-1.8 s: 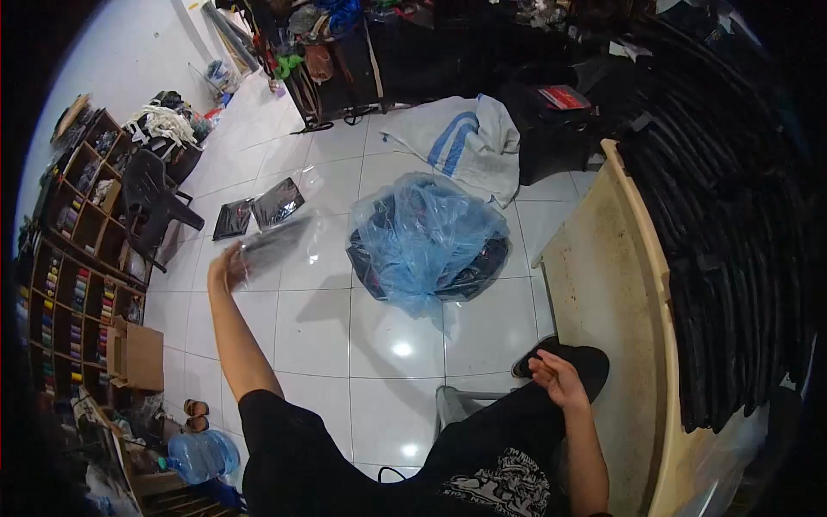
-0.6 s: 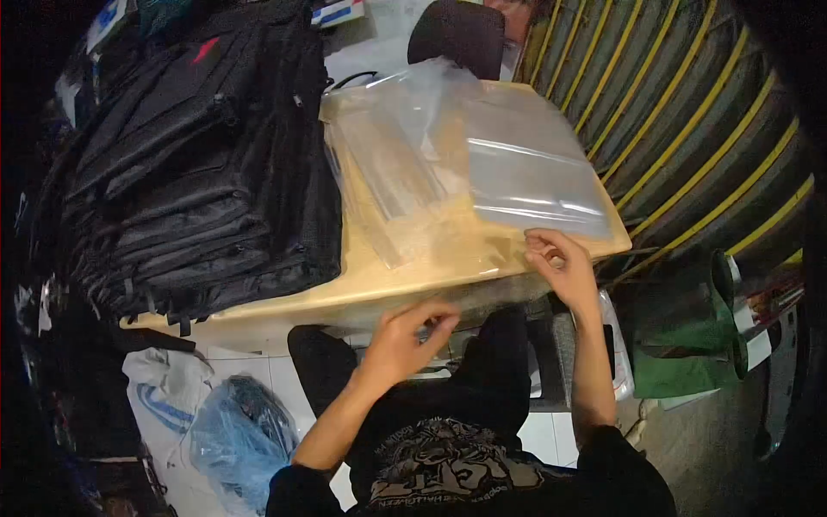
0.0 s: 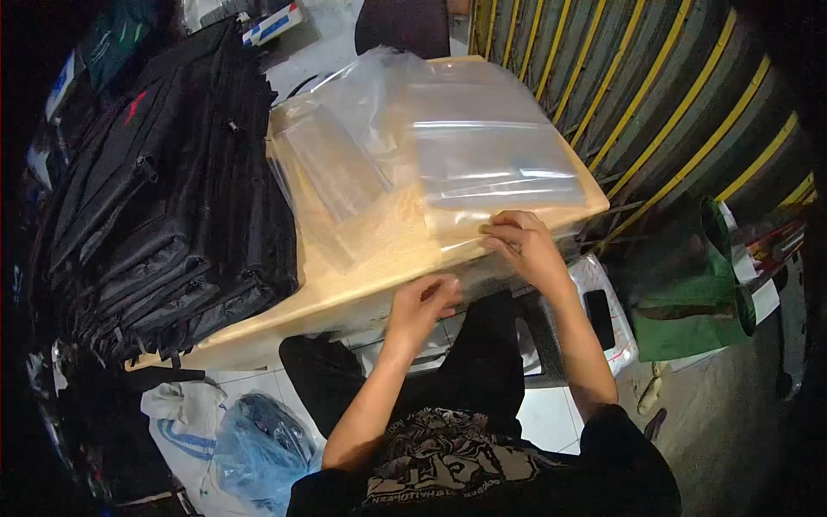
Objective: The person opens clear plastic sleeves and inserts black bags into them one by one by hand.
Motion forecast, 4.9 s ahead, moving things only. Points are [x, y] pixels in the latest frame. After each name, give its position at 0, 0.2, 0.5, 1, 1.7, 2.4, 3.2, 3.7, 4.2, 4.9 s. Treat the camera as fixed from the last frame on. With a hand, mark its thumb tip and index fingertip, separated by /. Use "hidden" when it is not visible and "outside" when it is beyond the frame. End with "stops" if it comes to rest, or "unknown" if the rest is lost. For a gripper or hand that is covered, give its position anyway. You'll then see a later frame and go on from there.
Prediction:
clear plastic sleeve: [491, 171] [495, 208] [498, 230] [489, 262] [673, 237] [467, 173] [395, 154] [385, 158] [428, 213] [416, 160]
left hand: [453, 280]/[456, 281] [450, 280]/[458, 280] [445, 298]/[450, 298] [467, 351]/[465, 330] [457, 223]/[464, 189] [354, 262]/[361, 258] [424, 227]/[427, 225] [424, 234]/[432, 212] [363, 38]/[386, 48] [333, 43]/[369, 49]
right hand: [494, 243]/[489, 229] [502, 249]/[502, 226] [508, 284]/[522, 247] [478, 318]/[476, 309] [718, 37]/[698, 30] [502, 22]/[497, 26] [457, 169]/[457, 162] [433, 196]/[426, 182] [505, 400]/[490, 387] [483, 213]/[472, 196]

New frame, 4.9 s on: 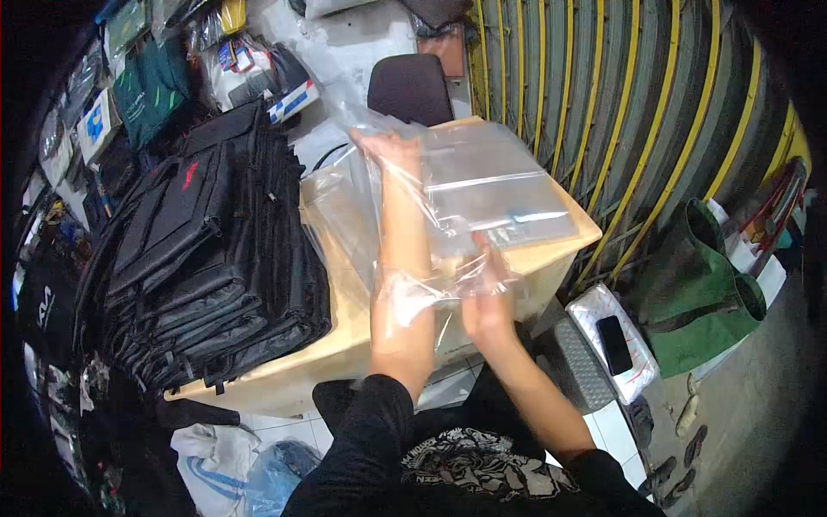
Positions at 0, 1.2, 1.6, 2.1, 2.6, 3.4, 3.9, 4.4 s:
clear plastic sleeve: [420, 220] [371, 252] [373, 234] [375, 215] [320, 246] [178, 349] stops
black bag with red logo: [165, 209] [165, 209] [165, 209] [165, 209] [165, 209] [155, 230] [159, 258] [166, 284]
left hand: [345, 130]/[376, 129] [289, 168]/[281, 157] [330, 135]/[321, 150] [403, 192]/[396, 187] [394, 296]/[390, 274] [250, 357]/[261, 331] [124, 306]/[125, 301] [159, 380]/[137, 366]
right hand: [470, 255]/[462, 243] [414, 125]/[445, 106] [400, 204]/[439, 183] [407, 208]/[449, 181] [404, 308]/[391, 274] [177, 263]/[154, 242] [184, 318]/[157, 300] [152, 258]/[142, 171]

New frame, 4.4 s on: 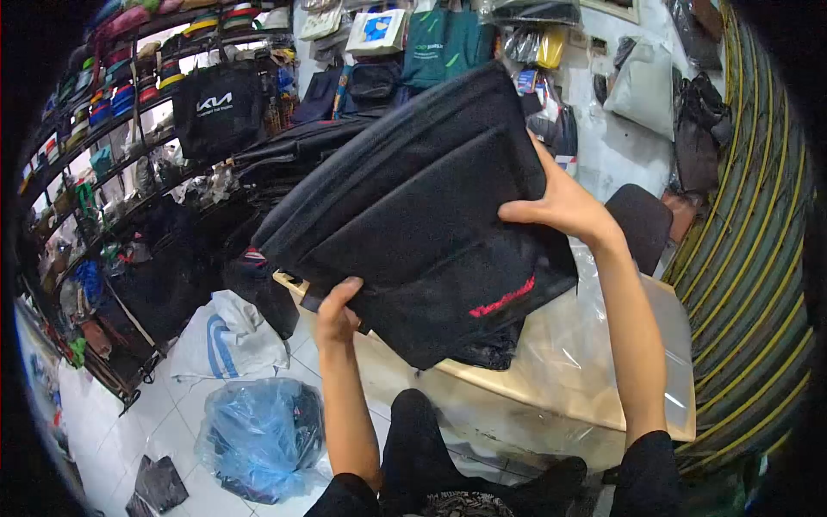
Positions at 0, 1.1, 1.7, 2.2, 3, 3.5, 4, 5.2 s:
clear plastic sleeve: [581, 343] [581, 343] [616, 353] [646, 354] [656, 367] [655, 357] [632, 339] [608, 315]
black bag with red logo: [420, 220] [703, 271] [717, 454] [622, 484] [614, 480] [618, 446] [606, 428] [593, 398]
left hand: [353, 283]/[334, 248] [706, 298]/[755, 209] [590, 388]/[614, 378] [658, 414]/[660, 401] [664, 430]/[677, 416] [661, 427]/[671, 417] [621, 403]/[629, 385] [615, 371]/[623, 362]
right hand: [500, 212]/[522, 138] [733, 247]/[741, 216] [741, 458]/[756, 428] [624, 514]/[641, 471] [622, 456]/[648, 432] [629, 423]/[653, 399] [640, 415]/[641, 406] [608, 474]/[602, 451]

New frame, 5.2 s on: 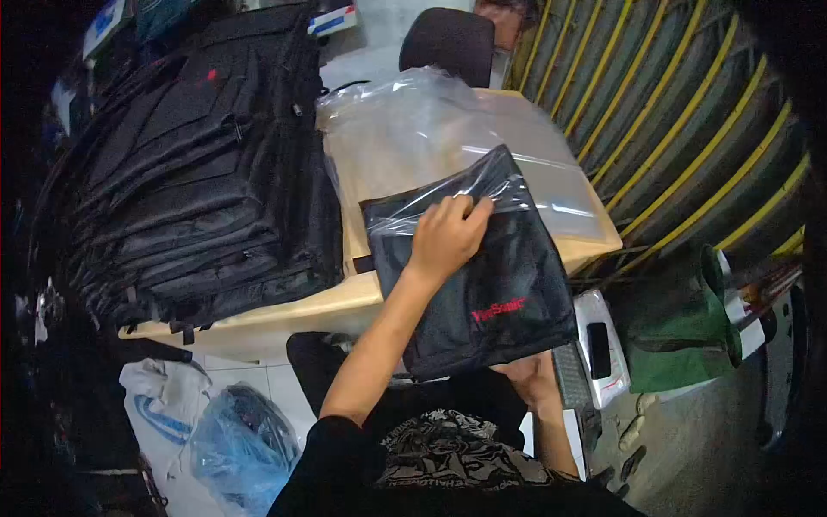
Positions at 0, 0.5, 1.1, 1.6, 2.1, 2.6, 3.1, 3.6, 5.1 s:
clear plastic sleeve: [426, 155] [442, 160] [445, 184] [462, 186] [488, 209] [490, 231] [472, 234] [451, 251] [453, 263]
black bag with red logo: [468, 265] [458, 246] [457, 223] [483, 228] [485, 215] [475, 207] [452, 189] [451, 197] [460, 213]
left hand: [481, 216]/[486, 202] [519, 232]/[531, 219] [545, 267]/[562, 250] [462, 263]/[462, 242] [493, 278]/[491, 262] [450, 346]/[480, 304] [444, 361]/[469, 339] [364, 332]/[348, 316] [338, 350]/[333, 354]
right hand: [540, 353]/[517, 322] [524, 300]/[541, 237] [500, 290]/[512, 261] [518, 282]/[530, 255] [513, 273]/[520, 252] [486, 263]/[479, 259] [445, 250]/[440, 241] [445, 240]/[419, 249] [513, 329]/[512, 305]

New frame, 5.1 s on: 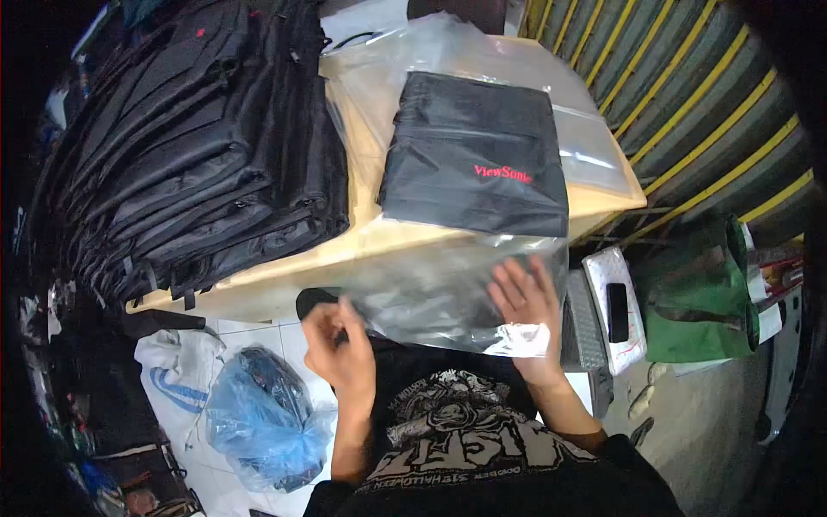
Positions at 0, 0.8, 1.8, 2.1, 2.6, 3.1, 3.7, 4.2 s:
clear plastic sleeve: [468, 207] [491, 222] [480, 226] [477, 222] [478, 217] [486, 207] [496, 214] [487, 227]
black bag with red logo: [476, 153] [479, 164] [473, 164] [473, 162] [474, 159] [476, 157] [479, 162] [479, 177]
left hand: [341, 305]/[336, 310] [381, 365]/[377, 368] [374, 359]/[371, 368] [384, 388]/[379, 381] [511, 353]/[521, 334] [508, 332]/[518, 302] [392, 321]/[393, 312] [403, 268]/[406, 273]
right hand: [534, 283]/[532, 257] [534, 236]/[529, 242] [518, 234]/[511, 241] [522, 238]/[507, 237] [494, 220]/[477, 228] [505, 280]/[482, 269] [563, 313]/[557, 306] [561, 250]/[552, 259]

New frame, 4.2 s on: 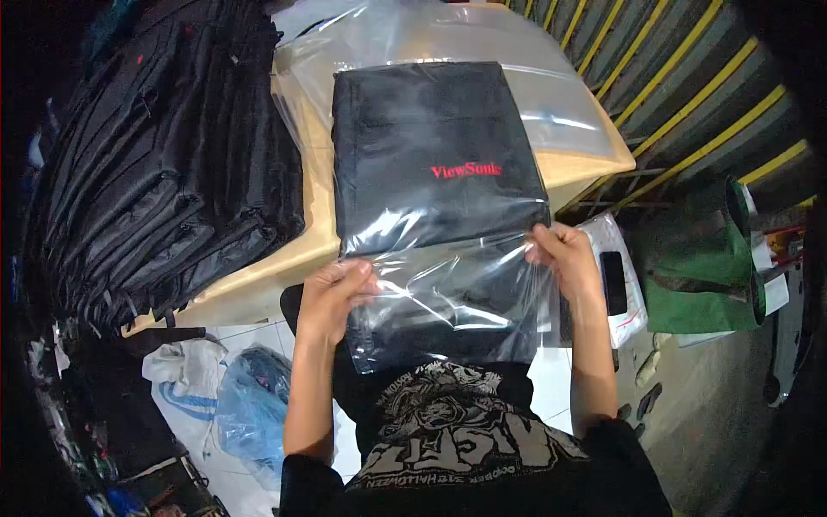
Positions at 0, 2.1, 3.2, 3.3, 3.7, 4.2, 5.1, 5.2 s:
clear plastic sleeve: [439, 213] outside outside outside hidden hidden hidden hidden
black bag with red logo: [435, 155] [318, 512] outside outside hidden hidden hidden hidden
clear plastic sleeve: hidden hidden [347, 124] [347, 124] [347, 124] [360, 116] [385, 230] [390, 226]
left hand: [363, 264]/[370, 267] outside [310, 414]/[313, 418] [312, 375]/[316, 378] [414, 261]/[413, 248] [405, 177]/[400, 163] [382, 341]/[383, 331] [384, 347]/[384, 335]
right hand: [538, 226]/[529, 236] [314, 398]/[322, 402] [346, 356]/[351, 364] [356, 348]/[358, 353] [523, 138]/[524, 122] [524, 129]/[524, 117] [487, 197]/[502, 171] [487, 216]/[508, 188]

